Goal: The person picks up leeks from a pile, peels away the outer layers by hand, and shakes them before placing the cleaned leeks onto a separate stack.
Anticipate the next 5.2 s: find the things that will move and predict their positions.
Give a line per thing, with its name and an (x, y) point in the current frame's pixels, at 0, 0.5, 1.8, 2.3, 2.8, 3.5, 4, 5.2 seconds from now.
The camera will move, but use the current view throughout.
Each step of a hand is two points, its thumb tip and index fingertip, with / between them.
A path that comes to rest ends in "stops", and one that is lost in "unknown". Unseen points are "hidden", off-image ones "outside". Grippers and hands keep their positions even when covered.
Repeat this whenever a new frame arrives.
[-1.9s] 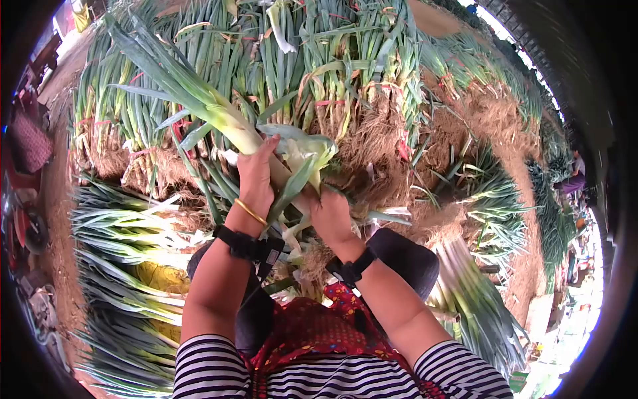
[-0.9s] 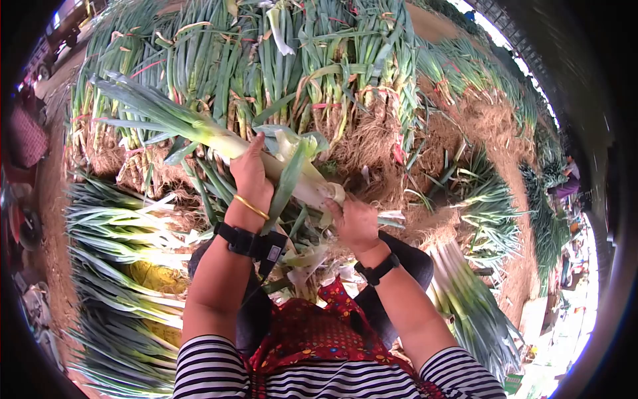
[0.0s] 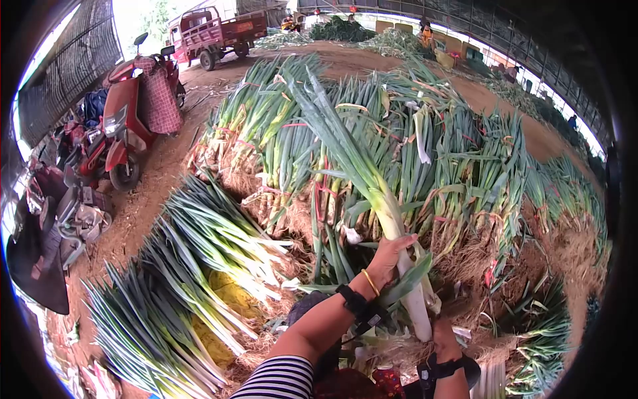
leek with white stalk, green leaves and roots: (391, 219) (390, 206) (381, 223) (390, 228) (397, 238) (399, 235) (400, 229) (408, 244)
left hand: (414, 236)/(409, 235) (403, 246)/(408, 235) (393, 216)/(387, 204) (402, 235)/(402, 218) (410, 238)/(407, 225) (423, 254)/(415, 244) (423, 250)/(419, 238) (424, 260)/(421, 242)
right hand: (423, 320)/(422, 309) (405, 313)/(405, 302) (412, 291)/(417, 284) (425, 292)/(421, 296) (422, 306)/(415, 310) (426, 316)/(423, 313) (428, 317)/(411, 322) (415, 336)/(409, 326)

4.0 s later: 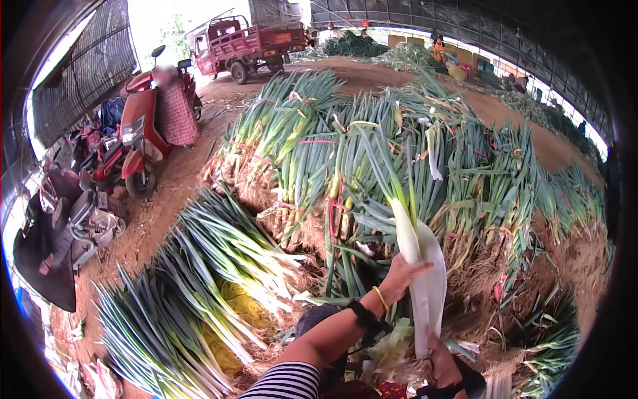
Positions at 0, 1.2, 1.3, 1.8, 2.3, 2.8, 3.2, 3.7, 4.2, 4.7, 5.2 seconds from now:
leek with white stalk, green leaves and roots: (410, 244) (417, 259) (419, 261) (422, 260) (423, 256) (429, 255) (429, 256) (434, 254) (416, 268) (422, 272) (429, 277)
left hand: (431, 265)/(428, 253) (432, 274)/(430, 257) (432, 272)/(430, 253) (432, 281)/(441, 244) (424, 281)/(437, 240) (428, 273)/(432, 247) (426, 273)/(431, 255) (429, 271)/(431, 252) (419, 255)/(419, 253) (433, 279)/(430, 265) (430, 285)/(432, 268)
right hand: (435, 330)/(418, 335) (422, 348)/(416, 339) (423, 344)/(415, 341) (412, 346)/(402, 346) (432, 342)/(437, 339) (431, 318)/(421, 316) (431, 319)/(426, 314) (435, 319)/(440, 309) (447, 317)/(456, 304) (438, 320)/(439, 317) (442, 324)/(438, 325)

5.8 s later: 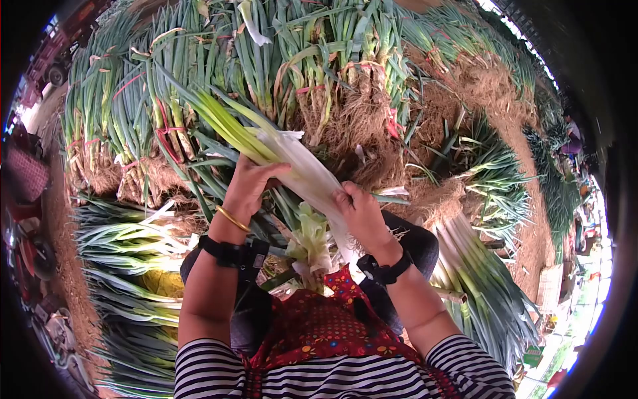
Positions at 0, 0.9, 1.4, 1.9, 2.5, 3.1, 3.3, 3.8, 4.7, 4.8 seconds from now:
leek with white stalk, green leaves and roots: (284, 163) (295, 162) (300, 165) (331, 152) (434, 120) (563, 117) (584, 122) (585, 135) (548, 39) (512, 28)
left hand: (288, 164)/(279, 141) (297, 165)/(279, 142) (300, 170)/(285, 143) (347, 182)/(328, 164) (365, 217)/(361, 192) (283, 208)/(280, 199) (284, 208)/(279, 198) (290, 212)/(285, 203) (296, 201)/(293, 189) (320, 187)/(315, 163)
right hand: (338, 194)/(343, 192) (335, 201)/(341, 202) (341, 197)/(347, 202) (363, 189)/(364, 196) (457, 179)/(441, 172) (561, 171)/(548, 157) (579, 175)/(568, 159) (579, 179)/(571, 163) (558, 132)/(543, 127) (532, 129)/(512, 125)

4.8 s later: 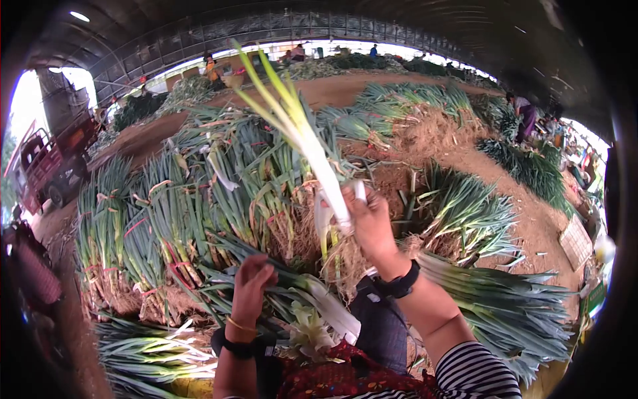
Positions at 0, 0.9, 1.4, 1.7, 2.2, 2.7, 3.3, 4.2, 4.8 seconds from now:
leek with white stalk, green leaves and roots: (311, 150) (267, 239) (262, 251) (252, 252) (243, 246) (230, 224) (251, 199) (150, 168) (283, 184)
left hand: (268, 268)/(265, 259) (284, 248)/(278, 232) (278, 259)/(273, 244) (269, 262)/(263, 243) (250, 246)/(248, 231) (231, 225)/(235, 217) (234, 223)/(253, 220) (140, 157)/(151, 156) (275, 187)/(301, 184)
right hand: (347, 189)/(338, 195) (305, 269)/(298, 261) (297, 269)/(295, 270) (301, 263)/(297, 268) (319, 271)/(309, 256) (295, 282)/(293, 279) (311, 262)/(310, 254) (296, 288)/(303, 266) (332, 154)/(327, 136)

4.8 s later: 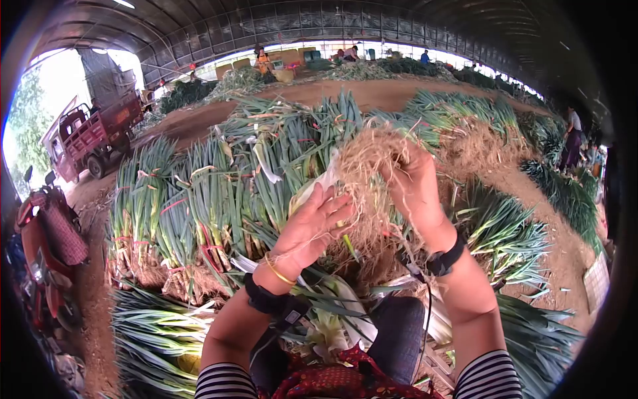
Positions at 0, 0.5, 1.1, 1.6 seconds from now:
leek with white stalk, green leaves and roots: (324, 185) (400, 114) (430, 138) (387, 191)
left hand: (316, 186)/(342, 187) (363, 282)/(377, 266) (379, 300)/(398, 272) (354, 225)/(381, 213)
right hand: (375, 161)/(372, 143) (493, 131)/(506, 110) (535, 135)/(535, 120) (464, 206)/(483, 183)

